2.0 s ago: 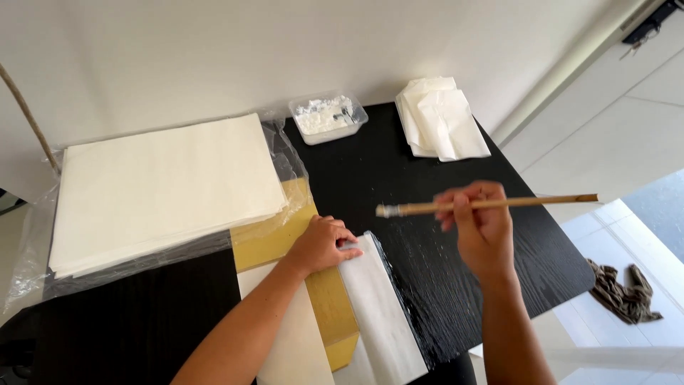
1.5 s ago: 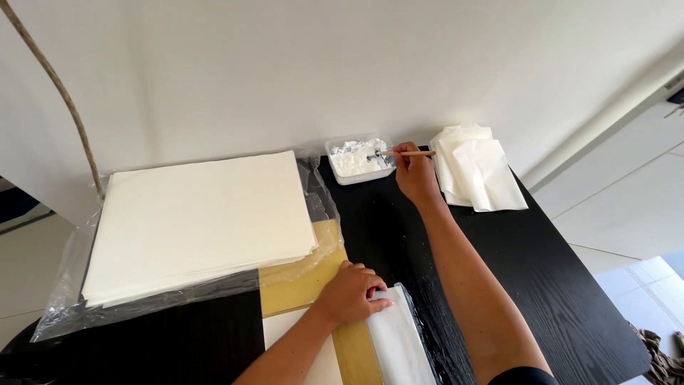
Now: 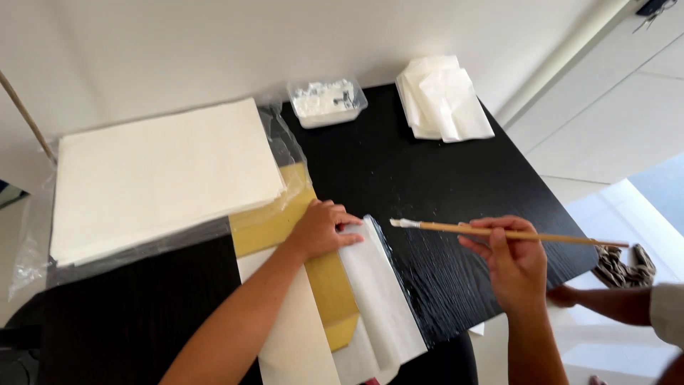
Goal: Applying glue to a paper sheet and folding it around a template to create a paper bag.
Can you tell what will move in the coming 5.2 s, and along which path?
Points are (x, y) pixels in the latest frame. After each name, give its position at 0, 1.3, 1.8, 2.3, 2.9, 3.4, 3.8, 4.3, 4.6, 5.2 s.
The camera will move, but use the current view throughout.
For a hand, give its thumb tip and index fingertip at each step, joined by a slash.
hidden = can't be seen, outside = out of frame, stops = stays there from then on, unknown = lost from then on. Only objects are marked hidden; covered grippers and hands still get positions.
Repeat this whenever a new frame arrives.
long wooden glue brush: (507, 234) (476, 289) (478, 263) (475, 257) (481, 267) (489, 281) (484, 287) (505, 303) (529, 314) (528, 371)
right hand: (500, 230)/(500, 226) (442, 280)/(424, 281) (439, 254)/(426, 257) (444, 256)/(433, 268) (445, 259)/(431, 266) (458, 282)/(441, 301) (449, 279)/(436, 283) (470, 303)/(449, 319) (462, 314)/(462, 304) (467, 348)/(468, 355)

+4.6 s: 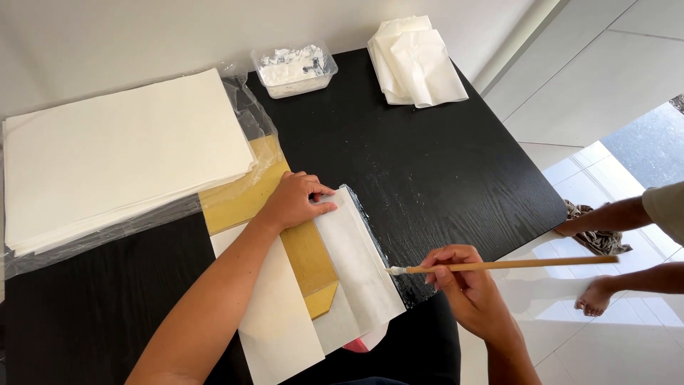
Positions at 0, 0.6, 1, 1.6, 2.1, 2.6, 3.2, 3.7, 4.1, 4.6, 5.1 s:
long wooden glue brush: (501, 264) (501, 318) (516, 327) (536, 318) (429, 204) (429, 218) (470, 260) (487, 287) (531, 295) (489, 289) (515, 287)
right hand: (438, 270)/(438, 261) (444, 303)/(445, 309) (447, 309)/(460, 314) (462, 303)/(463, 298) (382, 196)/(383, 193) (383, 214)/(384, 212) (415, 266)/(416, 267) (436, 305)/(430, 322) (453, 289)/(450, 290) (434, 299)/(433, 302) (438, 285)/(435, 284)

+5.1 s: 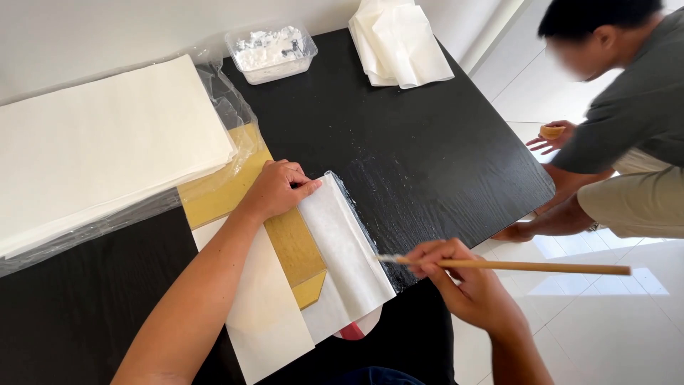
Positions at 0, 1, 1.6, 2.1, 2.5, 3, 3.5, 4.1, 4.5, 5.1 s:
long wooden glue brush: (503, 265) (477, 257) (423, 198) (399, 159) (387, 144) (403, 170) (442, 221) (464, 253) (438, 225) (404, 167)
right hand: (426, 268)/(423, 267) (432, 293)/(424, 306) (384, 233)/(390, 226) (359, 181)/(365, 178) (346, 161)/(353, 158) (360, 180)/(367, 178) (399, 243)/(405, 245) (430, 286)/(428, 289) (398, 247)/(399, 251) (360, 186)/(368, 183)

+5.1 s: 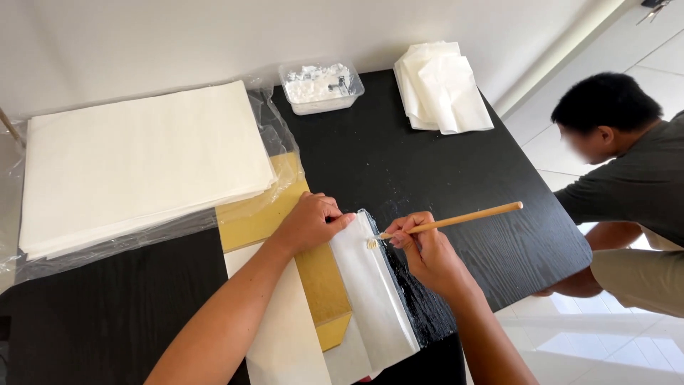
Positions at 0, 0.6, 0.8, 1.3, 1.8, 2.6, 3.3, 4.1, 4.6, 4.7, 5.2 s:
long wooden glue brush: (445, 222) (430, 205) (446, 228) (463, 270) (490, 322) (480, 297) (454, 232) (440, 223) (460, 256) (463, 262) (467, 294)
left hand: (353, 217)/(344, 227) (355, 213)/(344, 229) (354, 212)/(342, 228) (353, 213)/(340, 227) (352, 213)/(331, 231) (354, 214)/(332, 232) (354, 211)/(339, 231) (353, 213)/(342, 226) (353, 214)/(341, 225) (353, 214)/(340, 225) (353, 213)/(334, 230)
right hand: (397, 234)/(405, 232) (385, 206)/(390, 204) (395, 219)/(402, 218) (410, 271)/(418, 272) (438, 338)/(438, 346) (437, 321)/(436, 324) (403, 242)/(411, 242) (394, 225)/(401, 223) (414, 270)/(421, 268) (415, 278)/(423, 274) (435, 322)/(442, 330)

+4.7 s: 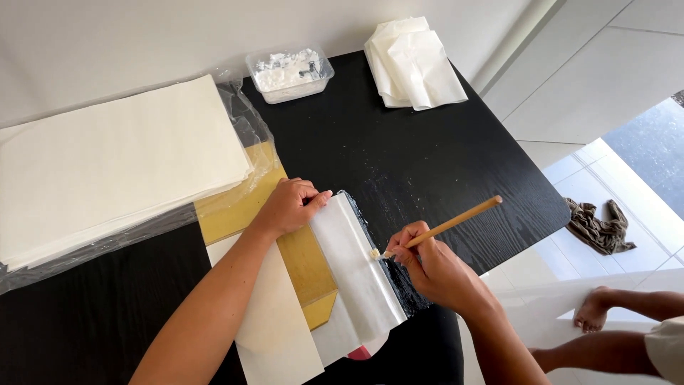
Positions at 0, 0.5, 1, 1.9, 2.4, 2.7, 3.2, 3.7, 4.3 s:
long wooden glue brush: (438, 230) (444, 260) (454, 269) (473, 304) (471, 273) (456, 250) (419, 192) (403, 169) (420, 200)
left hand: (331, 196)/(320, 209) (330, 194)/(314, 214) (331, 196)/(320, 211) (329, 196)/(316, 214) (329, 195)/(315, 214) (329, 195)/(307, 214) (330, 197)/(321, 209) stops
right hand: (394, 250)/(401, 246) (416, 290)/(423, 296) (428, 307)/(432, 310) (434, 326)/(433, 328) (427, 295)/(428, 297) (410, 268)/(416, 270) (376, 211)/(383, 208) (360, 183)/(367, 179) (376, 210)/(383, 209)

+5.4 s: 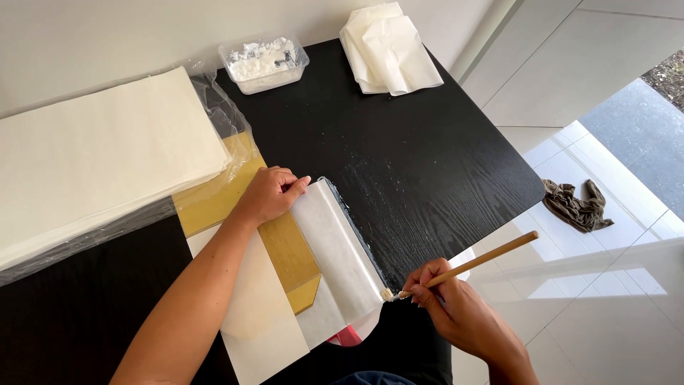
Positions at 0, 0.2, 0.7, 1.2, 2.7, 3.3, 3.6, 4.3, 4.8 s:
long wooden glue brush: (462, 268) (457, 273) (450, 253) (434, 222) (384, 165) (406, 191) (419, 210) (450, 255) (448, 239)
right hand: (415, 288)/(423, 294) (419, 296)/(421, 301) (407, 271)/(415, 275) (382, 238)/(391, 237) (341, 169)/(348, 168) (365, 213)/(372, 211) (379, 237)/(385, 232) (411, 285)/(412, 286) (409, 273)/(411, 272)

